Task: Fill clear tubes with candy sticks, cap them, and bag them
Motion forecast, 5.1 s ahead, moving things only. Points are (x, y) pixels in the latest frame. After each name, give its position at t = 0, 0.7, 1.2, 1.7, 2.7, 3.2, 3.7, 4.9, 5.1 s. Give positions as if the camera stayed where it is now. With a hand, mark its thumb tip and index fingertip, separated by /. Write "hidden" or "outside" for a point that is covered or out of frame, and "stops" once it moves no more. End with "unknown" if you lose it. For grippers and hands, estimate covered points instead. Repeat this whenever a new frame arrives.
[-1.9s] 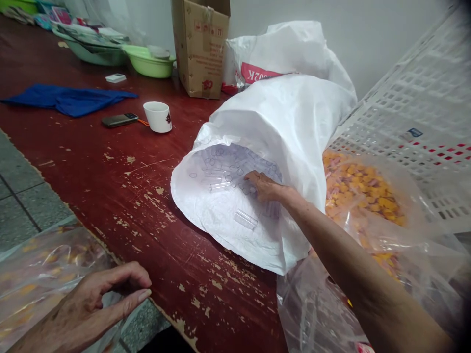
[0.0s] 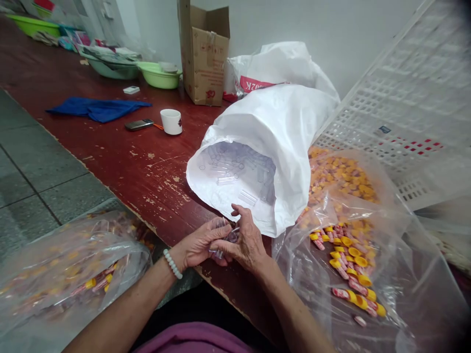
bunch of clear tubes: (224, 242) (225, 219) (231, 224) (221, 229) (258, 280) (271, 322) (271, 324) (265, 284) (271, 286)
candy stick with yellow cap: (344, 294) (344, 294) (344, 294) (344, 294) (346, 292) (303, 293) (292, 287) (277, 260) (280, 261)
candy stick with yellow cap: hidden hidden hidden hidden hidden hidden hidden (355, 293) (359, 285)
left hand: (231, 227)/(230, 228) (229, 230)/(226, 220) (238, 241)/(235, 212) (237, 245)/(235, 225) (264, 302)/(276, 285) (269, 337)/(290, 334) (269, 345)/(290, 340) (277, 316)/(283, 293) (280, 317)/(290, 296)
right hand: (219, 238)/(233, 205) (238, 212)/(239, 203) (237, 232)/(240, 214) (261, 247)/(251, 233) (354, 294)/(339, 281) (315, 292)/(292, 271) (322, 308)/(307, 277) (360, 301)/(355, 290) (350, 287)/(350, 275)

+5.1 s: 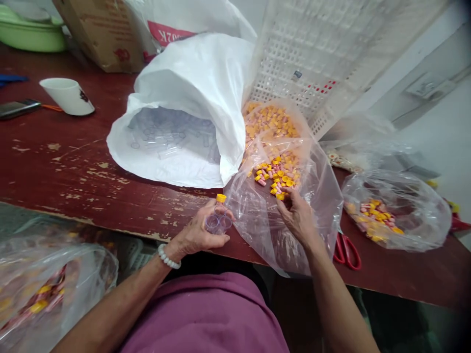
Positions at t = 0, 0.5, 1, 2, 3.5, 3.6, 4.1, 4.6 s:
bunch of clear tubes: (218, 221) (221, 223) (221, 223) (229, 222) (226, 216) (226, 216) (218, 206) (224, 209)
candy stick with yellow cap: (221, 200) (222, 203) (229, 207) (229, 199) (220, 196) (220, 196) (213, 193) (217, 192)
candy stick with yellow cap: (283, 196) (231, 213) (228, 218) (240, 221) (237, 218) (237, 218) (224, 204) (232, 210)
candy stick with yellow cap: hidden hidden hidden (238, 216) (228, 209) (228, 209) (216, 198) (224, 201)
candy stick with yellow cap: hidden hidden hidden hidden hidden hidden (264, 185) (254, 191)
left hand: (228, 237)/(233, 221) (230, 242)/(234, 223) (225, 241)/(235, 228) (230, 234)/(236, 224) (227, 228)/(230, 220) (227, 228)/(229, 221) (228, 222)/(227, 209) (227, 221)/(227, 213)
right hand: (277, 200)/(277, 193) (227, 241)/(231, 213) (217, 247)/(223, 216) (248, 219)/(237, 208) (246, 222)/(240, 203) (247, 222)/(242, 206) (258, 201)/(257, 189) (259, 190)/(258, 188)

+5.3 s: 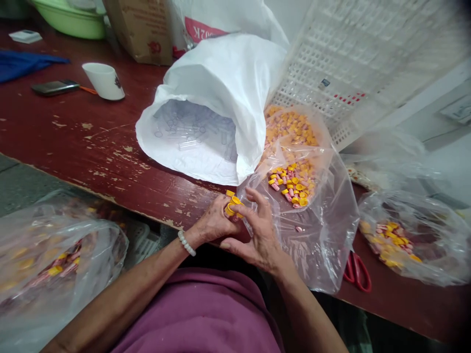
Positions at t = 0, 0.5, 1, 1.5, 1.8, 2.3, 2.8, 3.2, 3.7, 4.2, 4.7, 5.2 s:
bunch of clear tubes: (233, 208) (188, 233) (27, 271) hidden hidden hidden hidden hidden hidden hidden hidden hidden
large clear bag of filled tubes: (59, 260) (59, 260) (59, 260) (13, 276) (11, 272) (7, 262) stops
left hand: (235, 225)/(238, 219) (201, 257)/(202, 251) (48, 274)/(36, 273) outside unknown
right hand: (222, 244)/(234, 207) (170, 269)/(165, 226) (163, 263)/(147, 244) (161, 262)/(149, 248) (179, 248)/(165, 238) (220, 152)/(212, 148) (206, 139)/(199, 138) (208, 137)/(202, 137) (210, 145)/(207, 140) (200, 140)/(193, 137) (199, 147)/(197, 145) (179, 151)/(184, 142)

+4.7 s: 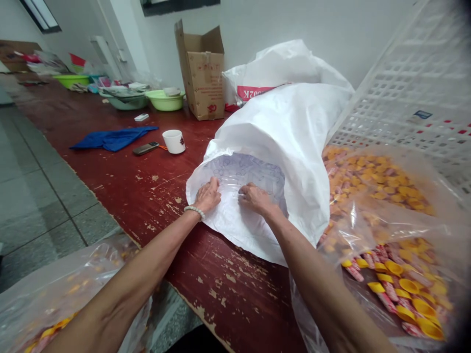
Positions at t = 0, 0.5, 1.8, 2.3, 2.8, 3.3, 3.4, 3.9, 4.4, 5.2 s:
bunch of clear tubes: hidden (230, 206) (229, 222) (255, 259) (270, 288) (287, 340) (289, 344) (280, 310) (294, 322) (298, 319)
candy stick with yellow cap: hidden hidden hidden hidden (375, 281) (330, 307) (324, 322) (298, 288) (311, 297) (309, 296)
candy stick with yellow cap: hidden hidden hidden hidden hidden hidden hidden hidden (388, 286) (327, 336)
left hand: (219, 195)/(220, 185) (238, 224)/(237, 195) (240, 235)/(238, 216) (276, 299)/(271, 259) (286, 318)/(287, 286) outside outside outside/(298, 314) outside/(313, 333) outside/(311, 324)
right hand: (242, 197)/(239, 194) (221, 209)/(228, 195) (242, 224)/(235, 206) (268, 269)/(264, 233) (381, 287)/(374, 281) (338, 317)/(331, 297) (346, 328)/(328, 313) (394, 308)/(387, 285) (387, 293)/(394, 283) outside/(335, 348)

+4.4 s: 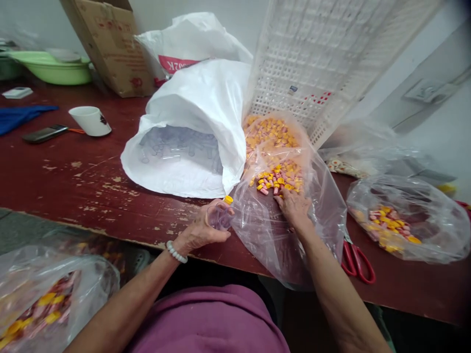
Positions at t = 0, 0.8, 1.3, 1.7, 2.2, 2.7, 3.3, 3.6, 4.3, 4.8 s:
bunch of clear tubes: (220, 217) (224, 217) (217, 212) (222, 212) (231, 214) (225, 215) (217, 211) stops
candy stick with yellow cap: (278, 193) (233, 211) (225, 207) (231, 207) (239, 210) (234, 212) (226, 207) stops
candy stick with yellow cap: hidden hidden hidden (275, 192) (246, 213) (229, 219) (221, 215) stops
loose pink candy piece: (292, 230) (292, 230) (292, 230) (292, 230) (292, 230) (292, 230) (292, 230) (288, 228) (349, 199) hidden
left hand: (226, 234)/(230, 217) (229, 234)/(231, 216) (226, 229)/(226, 211) (231, 229)/(231, 211) (236, 231)/(236, 211) (233, 229)/(235, 213) (227, 225)/(226, 209) stops
right hand: (277, 196)/(281, 191) (253, 224)/(234, 212) (281, 200)/(283, 196) (277, 196)/(274, 193) (250, 205)/(245, 206) (244, 230)/(227, 219) (299, 216)/(296, 215) (288, 228)/(287, 228) (351, 203)/(344, 198) (291, 229)/(291, 232)

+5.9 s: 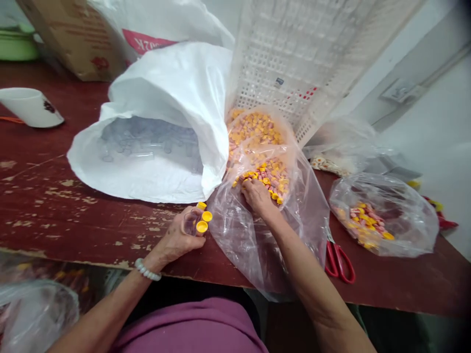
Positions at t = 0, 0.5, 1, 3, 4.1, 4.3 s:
bunch of clear tubes: (197, 222) (195, 223) (205, 223) (207, 223) (186, 230) (185, 233)
candy stick with yellow cap: (202, 227) (201, 227) (211, 229) (213, 232) hidden hidden
candy stick with yellow cap: hidden (254, 190) (217, 214) (205, 216) hidden hidden
candy stick with yellow cap: hidden hidden hidden (245, 193) (183, 225) (183, 229)
right hand: (242, 188)/(239, 188) (261, 186)/(260, 191) (224, 214)/(223, 212) (239, 200)/(235, 193) (184, 262)/(179, 216) (186, 250)/(173, 220)

